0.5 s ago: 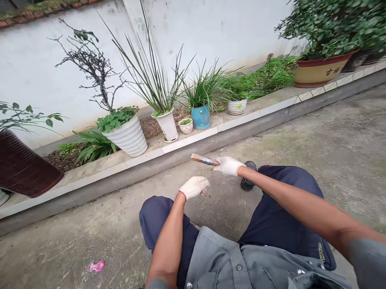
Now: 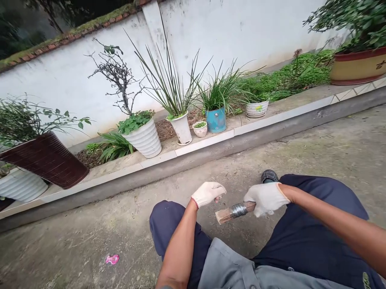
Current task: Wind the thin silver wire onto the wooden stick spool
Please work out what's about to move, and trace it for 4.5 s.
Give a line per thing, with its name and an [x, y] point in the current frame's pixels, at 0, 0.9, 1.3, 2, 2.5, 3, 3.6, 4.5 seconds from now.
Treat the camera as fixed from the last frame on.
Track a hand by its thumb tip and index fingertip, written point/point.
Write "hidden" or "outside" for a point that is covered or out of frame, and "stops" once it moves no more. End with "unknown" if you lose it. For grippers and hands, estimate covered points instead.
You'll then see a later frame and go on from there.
wooden stick spool with thick wire coil: [240, 210] [238, 193] [225, 174] [226, 161] [215, 148] [218, 149] [222, 149] [218, 154]
thin wooden stick with small wire coil: hidden [212, 223] [213, 225] [206, 218] [212, 205] [211, 197] [212, 194] [211, 193]
left hand: [225, 191]/[225, 196] [220, 181]/[221, 186] [227, 185]/[225, 192] [219, 169]/[217, 175] [223, 160]/[220, 166] [218, 162]/[214, 166] [223, 166]/[222, 171] [225, 169]/[222, 175]
right hand: [261, 216]/[258, 213] [252, 194]/[251, 191] [237, 183]/[239, 182] [238, 160]/[237, 159] [221, 154]/[226, 153] unknown

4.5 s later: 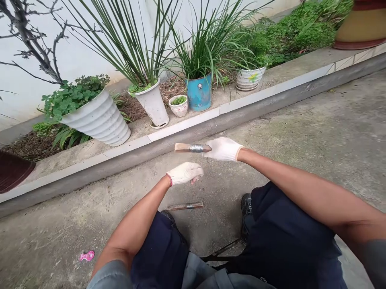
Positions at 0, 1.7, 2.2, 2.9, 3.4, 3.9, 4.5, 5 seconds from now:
wooden stick spool with thick wire coil: [197, 148] [204, 169] [211, 150] [198, 150] [213, 181] [200, 145] [209, 179] [199, 146]
thin wooden stick with small wire coil: [186, 206] [188, 203] [189, 207] [189, 211] [189, 210] [189, 210] [190, 220] [191, 216]
thin silver wire: hidden [196, 179] [196, 170] [197, 158] [202, 173] [198, 157] [200, 171] [200, 158]
left hand: [204, 172]/[200, 178] [198, 168]/[192, 174] [199, 170]/[194, 177] [199, 169]/[195, 178] [195, 167]/[189, 175] [200, 170]/[195, 180] [195, 165]/[188, 173] [203, 170]/[201, 178]
right hand: [206, 156]/[211, 155] [217, 177]/[216, 173] [225, 155]/[224, 152] [207, 159]/[211, 157] [222, 180]/[223, 176] [209, 155]/[212, 153] [229, 182]/[225, 178] [212, 153]/[213, 150]

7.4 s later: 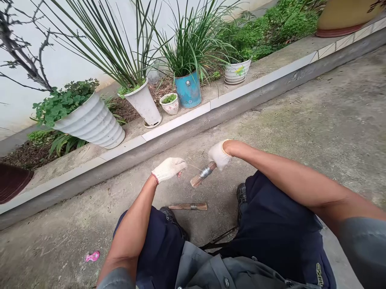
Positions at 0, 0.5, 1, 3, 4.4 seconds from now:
wooden stick spool with thick wire coil: [206, 172] [187, 145] [205, 175] [207, 180] [193, 188]
thin wooden stick with small wire coil: [188, 207] [188, 205] [190, 212] [191, 212] [190, 225]
thin silver wire: [194, 167] [191, 157] [195, 168] [197, 176] hidden
left hand: [187, 165]/[182, 174] [194, 168]/[193, 178] [189, 165]/[182, 173] [191, 175]/[184, 184] [192, 178]/[190, 185]
right hand: [215, 172]/[217, 167] [195, 154]/[201, 152] [217, 176]/[216, 170] [219, 181]/[218, 176] [208, 190]/[207, 184]

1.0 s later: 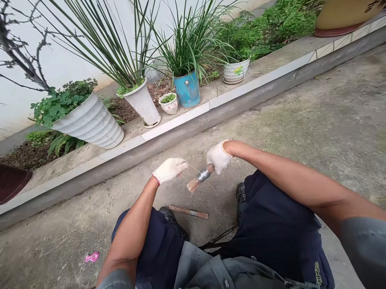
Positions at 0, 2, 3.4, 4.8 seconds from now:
wooden stick spool with thick wire coil: [204, 174] [206, 180] [192, 187] [202, 165]
thin wooden stick with small wire coil: [189, 212] [190, 211] [189, 225] [189, 228]
thin silver wire: [194, 168] [196, 176] hidden hidden
left hand: [188, 165]/[181, 173] [190, 175]/[183, 183] [191, 177]/[189, 185] [195, 182]/[191, 190]
right hand: [216, 175]/[215, 170] [218, 180]/[217, 175] [207, 189]/[206, 184] [215, 164]/[212, 163]

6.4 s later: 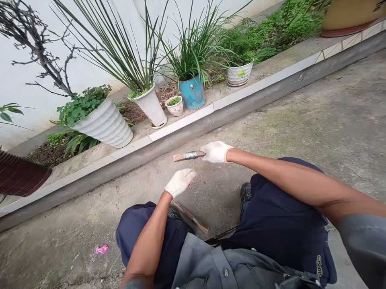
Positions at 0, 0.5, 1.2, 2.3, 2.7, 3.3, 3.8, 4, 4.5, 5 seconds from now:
wooden stick spool with thick wire coil: [192, 155] [206, 178] [199, 153] [204, 177] [192, 157] [201, 168] [191, 154] [193, 150] [202, 176] [195, 152]
thin silver wire: [193, 164] [198, 174] hidden [196, 174] hidden hidden hidden [190, 160] hidden hidden
left hand: [195, 173]/[195, 180] [193, 172]/[193, 178] [190, 170]/[190, 178] [192, 173]/[193, 178] [192, 169]/[192, 177] [187, 169]/[188, 175] [188, 168]/[187, 177] [189, 169]/[188, 179] [192, 173]/[191, 179] [193, 173]/[192, 180]
right hand: [204, 159]/[205, 157] [223, 177]/[220, 175] [215, 154]/[211, 152] [220, 172]/[216, 171] [204, 163]/[205, 161] [217, 164]/[213, 165] [202, 161]/[205, 160] [208, 153]/[206, 151] [217, 175]/[216, 174] [209, 153]/[207, 151]

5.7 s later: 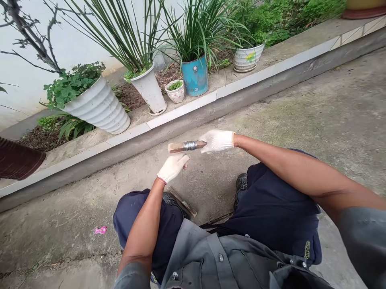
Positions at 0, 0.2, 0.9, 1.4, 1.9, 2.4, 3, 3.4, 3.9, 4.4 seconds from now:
wooden stick spool with thick wire coil: [191, 145] [192, 139] [193, 147] [197, 144] [193, 149] [197, 146] [192, 141] [196, 144] [196, 154] [195, 141]
left hand: [188, 156]/[187, 167] [191, 161]/[188, 170] [189, 156]/[188, 164] [191, 159]/[187, 169] [191, 159]/[191, 166] [191, 161]/[189, 169] [187, 156]/[188, 165] [191, 162]/[191, 169] [188, 158]/[187, 164] [194, 162]/[193, 169]
right hand: [202, 153]/[204, 151] [204, 145]/[205, 142] [205, 155]/[207, 153] [212, 142]/[209, 142] [206, 155]/[207, 153] [212, 144]/[210, 143] [202, 148]/[205, 145] [211, 141]/[209, 141] [208, 158]/[209, 156] [211, 142]/[208, 140]

